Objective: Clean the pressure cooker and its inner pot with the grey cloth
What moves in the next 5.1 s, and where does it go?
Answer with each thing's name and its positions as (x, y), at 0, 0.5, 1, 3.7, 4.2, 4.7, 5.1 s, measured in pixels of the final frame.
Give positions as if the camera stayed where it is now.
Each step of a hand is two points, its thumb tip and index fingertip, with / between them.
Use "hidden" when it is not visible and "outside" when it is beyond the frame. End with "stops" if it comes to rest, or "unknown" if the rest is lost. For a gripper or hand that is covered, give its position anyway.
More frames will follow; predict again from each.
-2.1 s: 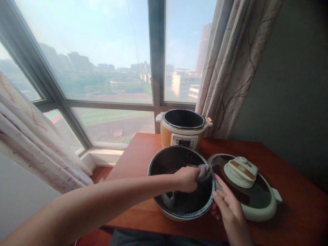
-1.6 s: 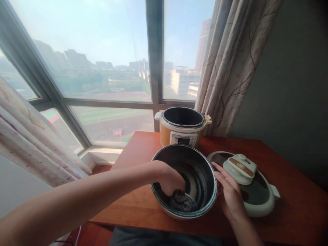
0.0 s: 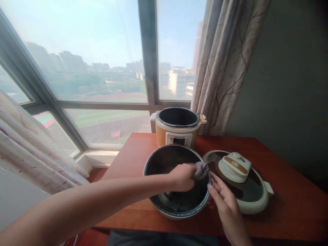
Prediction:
grey cloth: (198, 174) (176, 203) (167, 165) (183, 184) (176, 190) (174, 164) (180, 162)
left hand: (190, 183)/(195, 181) (166, 196)/(167, 199) (165, 179)/(164, 184) (187, 184)/(184, 180) (161, 196)/(164, 202) (167, 174)/(165, 179) (171, 170)/(169, 173)
right hand: (208, 183)/(207, 172) (208, 180)/(208, 169) (207, 180)/(208, 169) (205, 176)/(205, 168) stops

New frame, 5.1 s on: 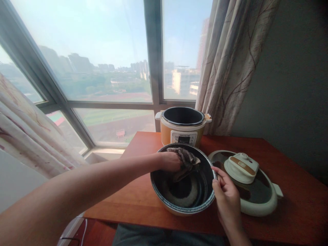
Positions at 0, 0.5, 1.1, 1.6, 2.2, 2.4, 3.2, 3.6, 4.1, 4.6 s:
gold inner pot with black lining: (183, 180) (183, 180) (183, 180) (182, 182) (179, 182) (179, 182) (178, 177) (182, 180) (170, 173) (171, 172)
grey cloth: (184, 161) (183, 170) (181, 163) (179, 157) (199, 165) (212, 156) (231, 166) (273, 172) (239, 171) (186, 150)
left hand: (176, 168)/(173, 172) (178, 168)/(179, 169) unknown
right hand: (211, 177)/(212, 168) (212, 176)/(211, 168) (212, 176)/(211, 168) (213, 175)/(213, 167) (212, 163)/(207, 151) (218, 165)/(212, 153) (262, 167)/(238, 153) (302, 171)/(296, 160) (245, 166)/(241, 166) (186, 159)/(184, 141)

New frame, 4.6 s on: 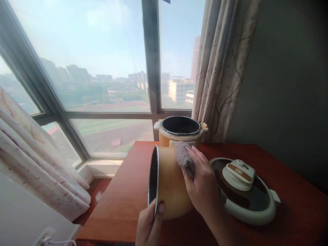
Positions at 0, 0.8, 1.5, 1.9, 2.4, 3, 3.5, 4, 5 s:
gold inner pot with black lining: (172, 182) (162, 184) (160, 183) (159, 181) (159, 176) (160, 182) (160, 179) (157, 178) (153, 170)
grey cloth: (186, 159) (165, 171) (162, 150) (165, 164) (170, 179) (163, 145) (162, 146) (165, 160) (169, 171)
left hand: (164, 205)/(170, 204) (166, 209)/(170, 201) (173, 209)/(179, 201) (172, 205)/(176, 207) (166, 199)/(169, 202) (173, 214)/(176, 199) (164, 222)/(167, 202) (162, 218)/(167, 204) (162, 194)/(167, 189)
right hand: (186, 168)/(184, 151) (161, 193)/(152, 167) (147, 156)/(146, 147) (158, 185)/(152, 159) (165, 210)/(160, 182) (149, 149)/(151, 149) (149, 148)/(149, 146) (157, 179)/(155, 155) (164, 190)/(162, 169)

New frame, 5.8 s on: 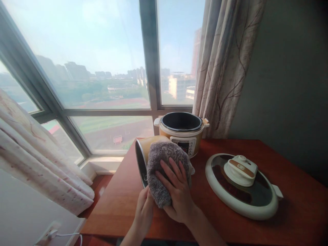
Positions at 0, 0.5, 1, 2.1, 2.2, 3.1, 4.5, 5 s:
grey cloth: (168, 171) (174, 182) (169, 165) (161, 152) (166, 162) (177, 178) (169, 149) (165, 156)
left hand: (152, 189)/(159, 186) (155, 185)/(162, 193) (157, 197)/(162, 203) (154, 180)/(162, 179) (154, 171)/(160, 168) unknown
right hand: (162, 198)/(155, 173) (170, 205)/(163, 186) (167, 180)/(153, 163) (147, 168)/(141, 148) (157, 187)/(152, 162) (172, 202)/(171, 178) (157, 149)/(160, 132) (161, 175)/(156, 151)

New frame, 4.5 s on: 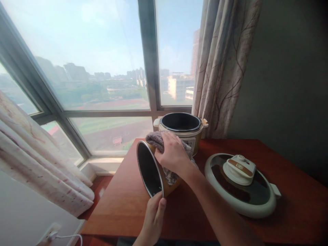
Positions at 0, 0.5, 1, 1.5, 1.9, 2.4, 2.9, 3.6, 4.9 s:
gold inner pot with black lining: (161, 171) (159, 171) (159, 164) (159, 174) (160, 177) (159, 177) (157, 167) (160, 168) (160, 175)
grey cloth: (168, 149) (164, 156) (169, 174) (171, 159) (164, 153) (163, 152) (160, 159) (168, 163) (164, 153)
left hand: (164, 200)/(167, 192) (162, 195)/(169, 192) (149, 182)/(156, 180) (164, 208)/(166, 196) (162, 215)/(166, 200) (164, 212)/(172, 197) (156, 184)/(162, 189) (154, 172)/(160, 171) (158, 206)/(166, 201)
right hand: (156, 149)/(159, 133) (161, 175)/(156, 151) (166, 200)/(162, 179) (163, 167)/(158, 150) (150, 148)/(149, 146) (151, 153)/(144, 141) (152, 180)/(147, 159) (160, 179)/(155, 161) (147, 153)/(145, 141)

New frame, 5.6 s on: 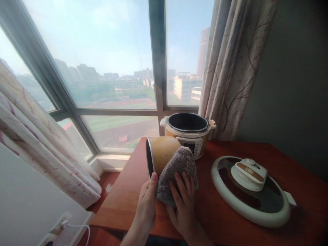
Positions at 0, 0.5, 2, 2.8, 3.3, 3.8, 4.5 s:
gold inner pot with black lining: (167, 165) (166, 175) (166, 165) (163, 164) (164, 172) (166, 166) (166, 167)
grey cloth: (177, 176) (177, 158) (176, 171) (171, 153) (162, 147) (171, 153) (174, 154)
left hand: (156, 175)/(166, 181) (169, 210)/(174, 207) (156, 170)/(164, 175) (165, 191)/(168, 197) (175, 198)/(179, 201) (166, 182)/(175, 185) (167, 179)/(175, 179)
right hand: (171, 199)/(167, 182) (171, 156)/(166, 144) (171, 193)/(166, 177) (163, 158)/(159, 146) (148, 141)/(149, 141) (165, 163)/(160, 145) (169, 164)/(163, 149)

